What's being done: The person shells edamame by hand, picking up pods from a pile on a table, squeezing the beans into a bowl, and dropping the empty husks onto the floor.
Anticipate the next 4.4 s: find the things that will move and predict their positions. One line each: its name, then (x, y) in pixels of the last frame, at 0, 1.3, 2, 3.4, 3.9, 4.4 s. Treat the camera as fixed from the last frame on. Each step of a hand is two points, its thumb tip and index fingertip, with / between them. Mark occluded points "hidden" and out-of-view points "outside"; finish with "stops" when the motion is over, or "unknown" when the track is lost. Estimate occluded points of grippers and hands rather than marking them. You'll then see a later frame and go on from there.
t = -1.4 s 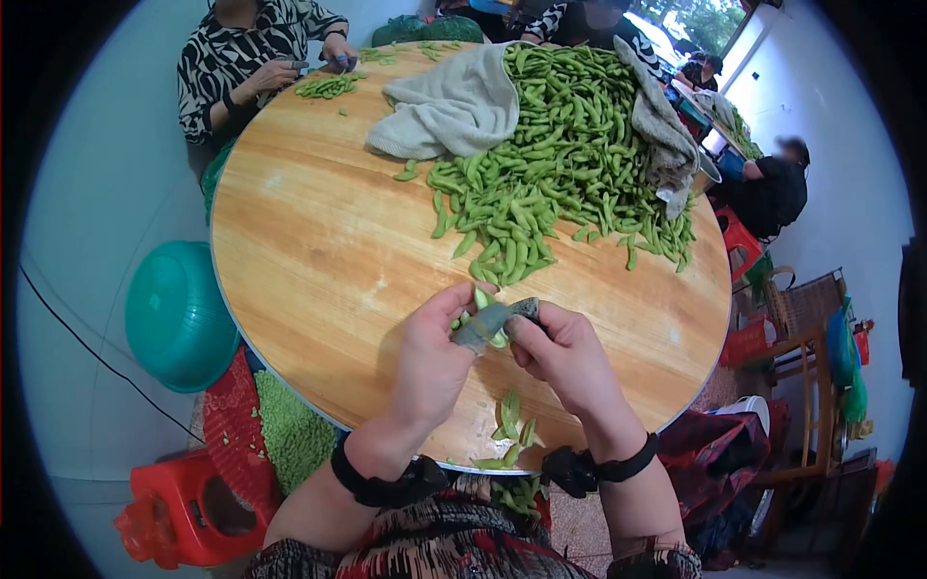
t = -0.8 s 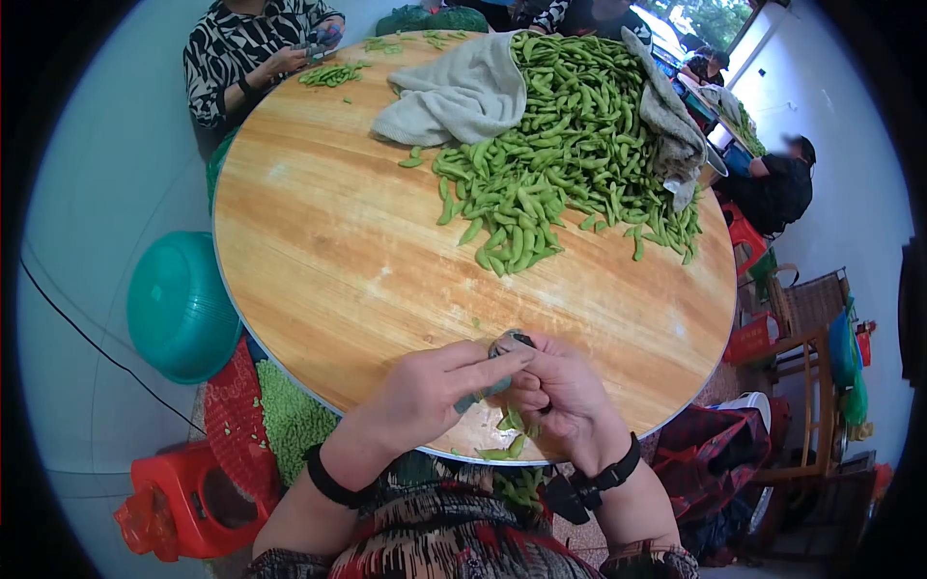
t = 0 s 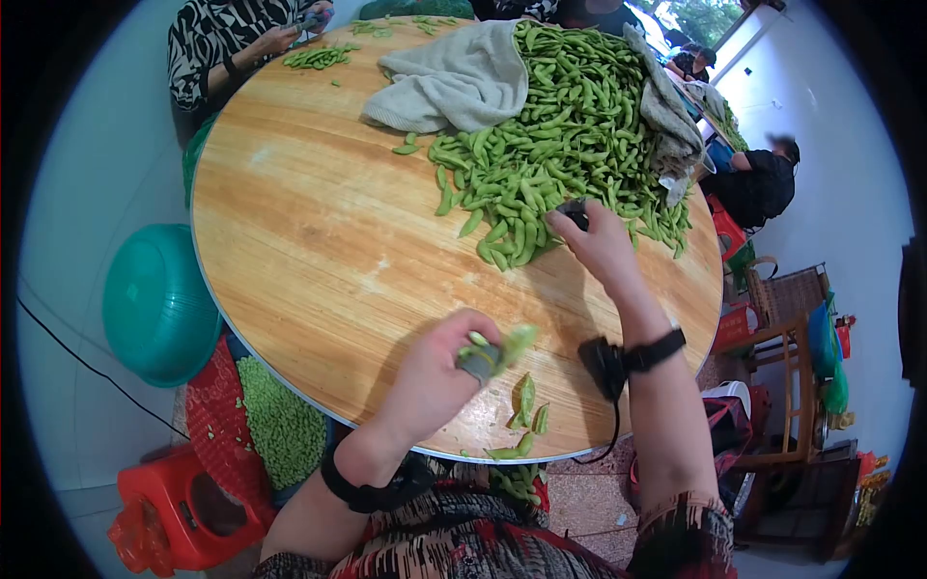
green edamame pod: hidden (519, 366) (504, 357) (501, 377) (503, 359) (529, 405)
left hand: (484, 375)/(499, 346) (504, 372)/(519, 351) (524, 383)/(526, 364) (518, 399)/(523, 390) (515, 393)/(513, 373) (482, 427)/(516, 402)
right hand: (548, 221)/(557, 231) (552, 391)/(540, 417) (526, 384)/(523, 394) (543, 399)/(534, 421) (534, 395)/(523, 402) (525, 331)/(527, 308)

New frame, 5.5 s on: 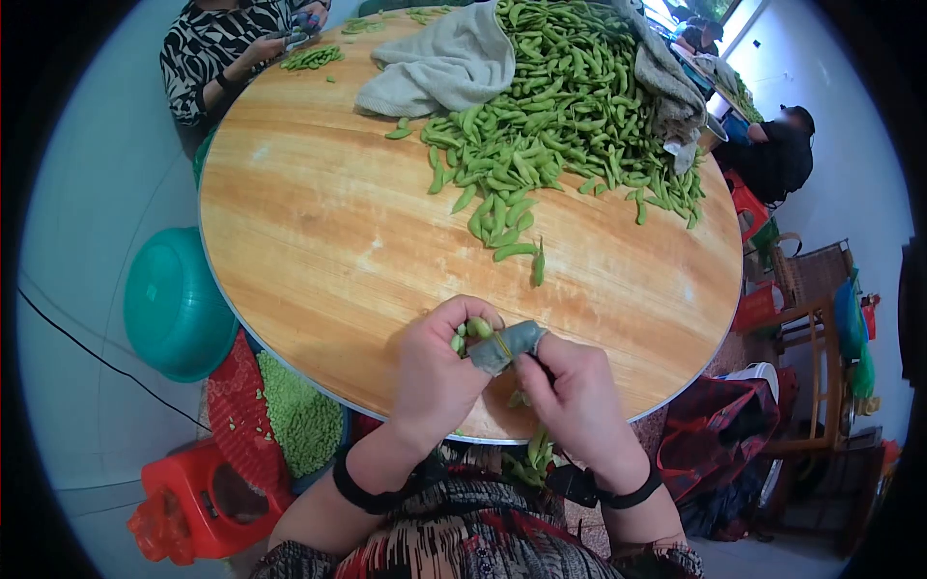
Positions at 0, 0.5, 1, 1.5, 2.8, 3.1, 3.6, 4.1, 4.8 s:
green edamame pod: (481, 329) (496, 330) (465, 380) (434, 429) hidden hidden hidden hidden hidden
green edamame pod: (537, 266) (537, 266) (537, 266) (537, 266) (510, 372) (477, 326) (501, 354) (506, 357) (515, 386)
green edamame pod: (514, 250) (514, 250) (514, 250) (514, 250) (514, 250) (514, 250) (514, 250) (514, 250) (491, 256)
left hand: (512, 343)/(508, 322) (479, 315)/(496, 289) (465, 322)/(481, 290) (250, 352)/(246, 314) (501, 378)/(516, 351) (486, 365)/(481, 300) (503, 401)/(502, 306) (485, 377)/(498, 297) (437, 358)/(440, 313)
right hand: (518, 361)/(524, 366) (518, 334)/(513, 352) (479, 352)/(493, 355) (515, 368)/(536, 366) (526, 369)/(518, 392) (526, 349)/(521, 356) (512, 359)/(509, 368) (524, 350)/(520, 352) (509, 274)/(529, 271)

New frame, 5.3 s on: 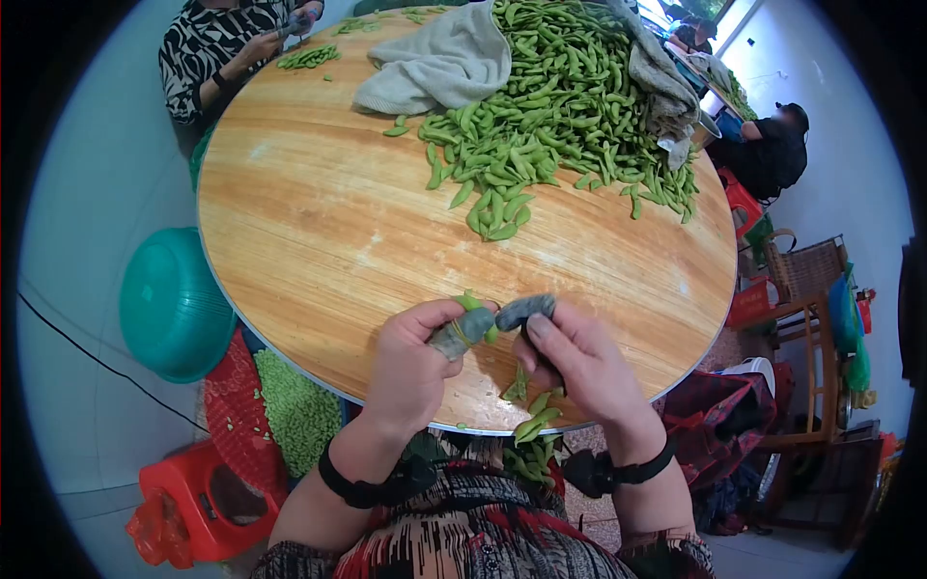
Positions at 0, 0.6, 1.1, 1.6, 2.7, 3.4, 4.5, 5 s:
green edamame pod: (479, 313) (509, 356) (502, 327) hidden hidden hidden hidden hidden
green edamame pod: (503, 233) (503, 233) (503, 233) (503, 233) (497, 355) (487, 323) (470, 400) (470, 400)
green edamame pod: hidden hidden hidden hidden (489, 241) (489, 241) (472, 299) (477, 360)
handful of shelled beans: hidden hidden hidden hidden hidden (459, 344) (430, 351) (426, 352)
left hand: (475, 335)/(480, 311) (500, 354)/(513, 346) (491, 357)/(507, 318) (475, 363)/(497, 327) (477, 341)/(482, 324) (492, 345)/(488, 324) (428, 313)/(453, 296) (460, 342)/(463, 331)
right hand: (526, 323)/(511, 333) (528, 362)/(510, 376) (535, 328)/(529, 331) (506, 329)/(508, 339) (524, 357)/(519, 387) (515, 334)/(508, 354) (480, 306)/(502, 309) (500, 364)/(504, 390)

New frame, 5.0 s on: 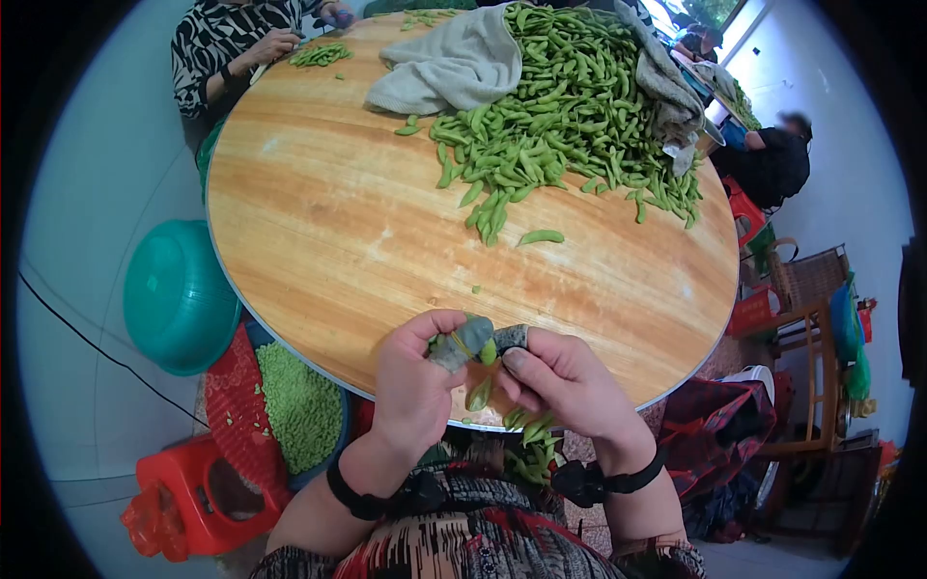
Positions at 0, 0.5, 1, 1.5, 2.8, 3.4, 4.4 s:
green edamame pod: (488, 350) (492, 334) (484, 306) hidden hidden hidden hidden
green edamame pod: (540, 236) (540, 236) (540, 236) (540, 236) (496, 351) (502, 366) (517, 314)
handful of shelled beans: (436, 345) (463, 343) (450, 322) (453, 335) hidden hidden hidden
left hand: (469, 335)/(472, 324) (504, 346)/(494, 331) (479, 325)/(486, 300) (490, 327)/(482, 326) (480, 328)/(487, 315) (502, 338)/(502, 340) (513, 330)/(529, 279)
right hand: (509, 357)/(512, 383) (510, 356)/(500, 373) (502, 323)/(502, 335) (498, 342)/(481, 312) (527, 359)/(514, 384) (521, 359)/(500, 377) (534, 287)/(530, 305)

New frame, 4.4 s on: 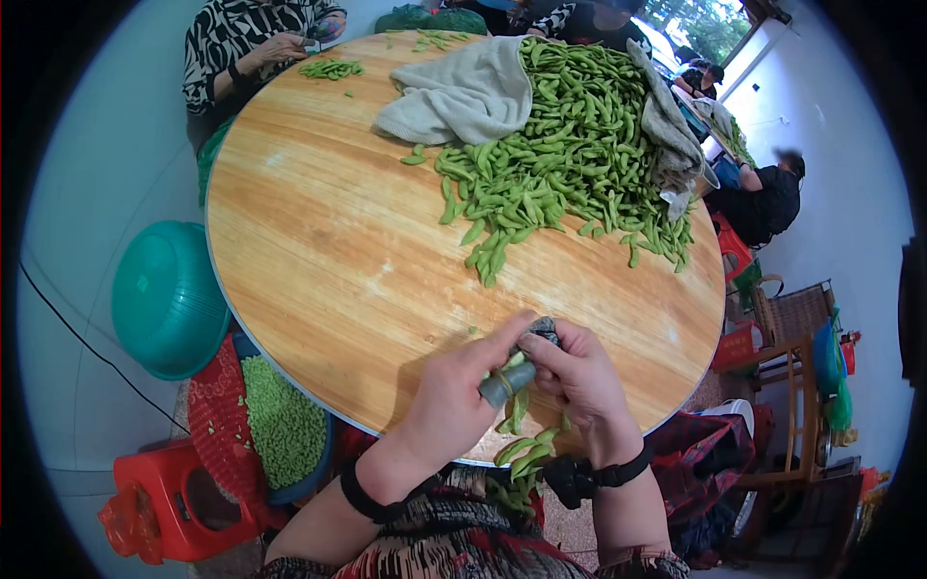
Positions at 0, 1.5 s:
left hand: (510, 376)/(529, 329) (277, 401)/(277, 390)
right hand: (532, 336)/(527, 352) (484, 423)/(493, 418)

